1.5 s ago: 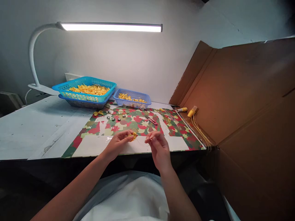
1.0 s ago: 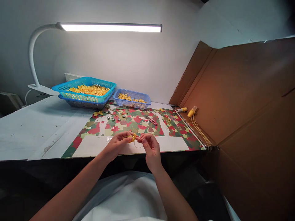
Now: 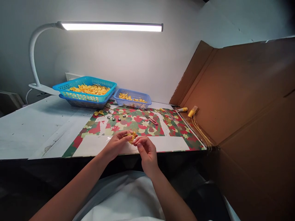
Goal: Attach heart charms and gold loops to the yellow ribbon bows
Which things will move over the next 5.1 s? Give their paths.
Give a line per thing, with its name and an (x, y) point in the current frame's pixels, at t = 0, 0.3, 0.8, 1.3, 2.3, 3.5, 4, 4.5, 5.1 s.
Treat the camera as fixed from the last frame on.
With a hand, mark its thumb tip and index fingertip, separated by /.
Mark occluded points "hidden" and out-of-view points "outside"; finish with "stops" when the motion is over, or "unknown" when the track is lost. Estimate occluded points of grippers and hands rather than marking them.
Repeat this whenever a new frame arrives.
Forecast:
right hand: (140, 143)/(136, 146) (144, 137)/(139, 143) (131, 137)/(136, 138) (134, 137)/(137, 140) (138, 133)/(140, 136) (135, 136)/(137, 138) (134, 138)/(136, 142) (137, 136)/(138, 139) (135, 137)/(138, 140)

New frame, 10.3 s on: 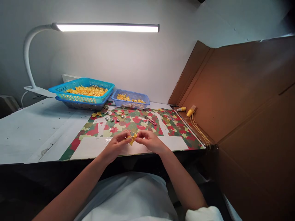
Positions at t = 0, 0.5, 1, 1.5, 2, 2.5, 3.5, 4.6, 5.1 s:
right hand: (133, 140)/(137, 140) (137, 136)/(137, 138) (133, 139)/(135, 139) (135, 139)/(138, 142) (137, 139)/(137, 141) (137, 138)/(135, 139) (139, 137)/(137, 140) (131, 140)/(133, 141) (135, 140)/(138, 142)

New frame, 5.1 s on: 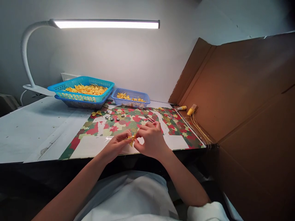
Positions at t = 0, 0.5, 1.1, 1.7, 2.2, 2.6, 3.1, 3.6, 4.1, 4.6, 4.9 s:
yellow ribbon bow with gold cord and heart charm: (133, 139) (134, 137) (130, 135) (129, 136) (130, 135) (129, 135) (128, 136) (134, 127) (135, 117) (134, 119) (131, 119)
left hand: (133, 138)/(131, 144) (131, 137)/(130, 140) (129, 136)/(130, 136) (130, 137)/(129, 139) (130, 137)/(130, 139) (130, 137)/(130, 139) (131, 138)/(131, 139) (136, 128)/(135, 130) (137, 117)/(136, 118) (136, 117)/(134, 122) (133, 116)/(131, 122)
right hand: (136, 139)/(138, 141) (138, 138)/(140, 142) (133, 137)/(133, 137) (133, 136)/(133, 138) (130, 135)/(134, 136) (127, 137)/(133, 137) (127, 139)/(134, 138) (135, 130)/(140, 130) (137, 118)/(138, 118) (132, 122)/(135, 121) (130, 122)/(135, 121)

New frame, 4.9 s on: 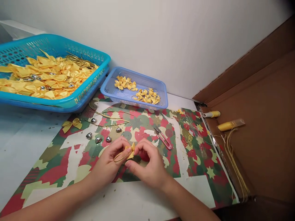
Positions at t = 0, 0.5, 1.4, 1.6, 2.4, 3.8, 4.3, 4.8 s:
yellow ribbon bow with gold cord and heart charm: (130, 152) (138, 153) (137, 152) (138, 153) (139, 150) (139, 153) (144, 160) (139, 150)
left hand: (134, 148)/(130, 158) (137, 150)/(134, 157) (138, 150)/(134, 155) (139, 151)/(135, 156) (138, 148)/(135, 157) (138, 152)/(133, 163) (139, 159)/(136, 169) (136, 149)/(130, 159)
right hand: (127, 163)/(137, 159) (144, 156)/(146, 154) (136, 161)/(143, 150) (138, 161)/(145, 149) (142, 153)/(147, 156) (144, 154)/(143, 159) (146, 157)/(153, 164) (145, 156)/(148, 152)

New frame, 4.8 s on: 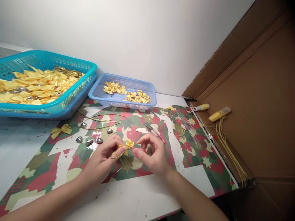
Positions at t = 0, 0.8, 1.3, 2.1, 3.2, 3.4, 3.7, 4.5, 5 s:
yellow ribbon bow with gold cord and heart charm: (129, 145) (129, 146) (130, 146) (126, 146) (128, 144) (128, 143) (128, 140) (119, 138) (120, 145)
left hand: (125, 146)/(121, 157) (126, 146)/(122, 157) (126, 146)/(123, 157) (125, 143)/(121, 155) (127, 142)/(120, 155) (126, 142)/(120, 154) (125, 141)/(122, 150) (115, 136)/(111, 148) (120, 141)/(111, 154)
right hand: (134, 150)/(138, 146) (135, 148)/(134, 151) (136, 149)/(137, 153) (125, 153)/(124, 159) (138, 143)/(141, 149) (133, 150)/(140, 151) (116, 164)/(124, 149) (131, 175)/(121, 181) (152, 149)/(149, 150)

